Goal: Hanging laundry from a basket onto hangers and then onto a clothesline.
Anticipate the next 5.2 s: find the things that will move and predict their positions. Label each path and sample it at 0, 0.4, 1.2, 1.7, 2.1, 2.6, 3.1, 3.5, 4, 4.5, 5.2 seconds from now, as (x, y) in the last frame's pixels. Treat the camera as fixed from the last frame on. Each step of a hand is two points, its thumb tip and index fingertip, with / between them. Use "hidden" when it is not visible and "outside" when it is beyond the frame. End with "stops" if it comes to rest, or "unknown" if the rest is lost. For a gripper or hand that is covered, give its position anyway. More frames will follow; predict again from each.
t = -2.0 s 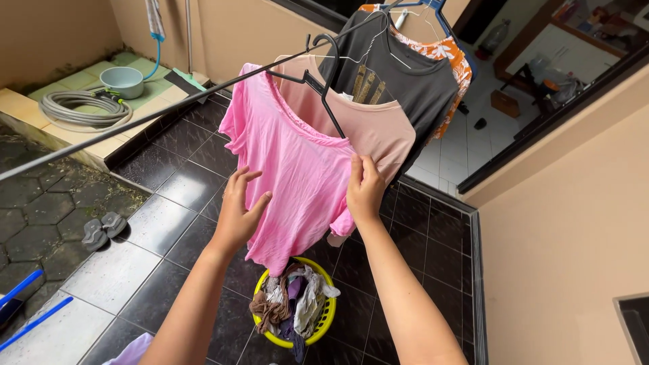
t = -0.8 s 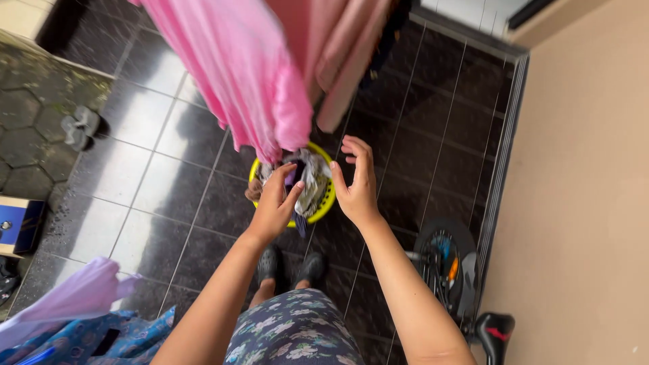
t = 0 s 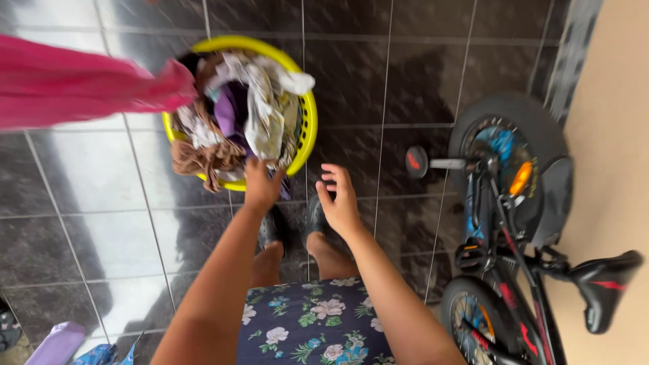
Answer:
white floral-print garment: (264, 109) (265, 108) (256, 174) (296, 341) outside hidden hidden hidden hidden hidden hidden
left hand: (281, 170)/(272, 158) (264, 140)/(263, 141) (262, 229)/(271, 222) outside outside unknown
right hand: (317, 183)/(323, 165) (327, 184)/(330, 171) (277, 247)/(281, 207) (294, 352)/(297, 311) unknown

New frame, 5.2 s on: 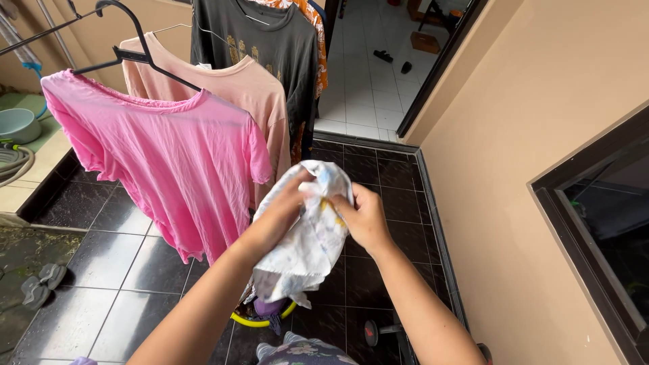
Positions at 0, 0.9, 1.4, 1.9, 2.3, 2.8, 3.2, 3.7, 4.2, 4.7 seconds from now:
white floral-print garment: (304, 233) (313, 221) (312, 203) (317, 246) (304, 248) (310, 233) (300, 232) (322, 231) (313, 229) (290, 212)
left hand: (312, 190)/(326, 174) (290, 172)/(293, 179) (178, 131)/(194, 135) (337, 163)/(346, 180) (321, 224)/(290, 183) (294, 189)/(298, 188) (309, 197)/(306, 177) (301, 201)/(308, 198) (298, 192)/(311, 190) (281, 163)/(304, 169)
right hand: (333, 197)/(333, 198) (359, 176)/(345, 190) (442, 162)/(430, 176) (320, 217)/(333, 180) (340, 171)/(328, 169) (359, 170)/(359, 149) (321, 212)/(316, 190) (364, 159)/(360, 140) (350, 202)/(366, 151) (309, 211)/(311, 192)

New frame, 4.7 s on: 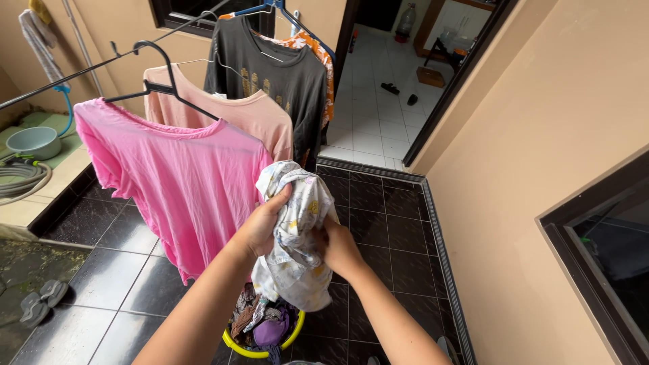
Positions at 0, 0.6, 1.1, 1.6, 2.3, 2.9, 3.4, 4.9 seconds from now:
white floral-print garment: (294, 233) (319, 259) (329, 245) (320, 263) (310, 269) (292, 275) (292, 280) (304, 269)
left hand: (288, 185)/(310, 192) (293, 218)/(280, 226) (281, 266)/(273, 237) (310, 248)/(306, 242) (318, 232)/(317, 233) (280, 207)/(300, 211) (272, 218)/(270, 231) (282, 226)/(267, 218)
right hand: (313, 233)/(316, 214) (338, 198)/(339, 208) (402, 175)/(390, 174) (378, 188)/(367, 184) (340, 212)/(339, 192) (302, 252)/(316, 232) (339, 230)/(333, 237) (334, 206)/(325, 214)

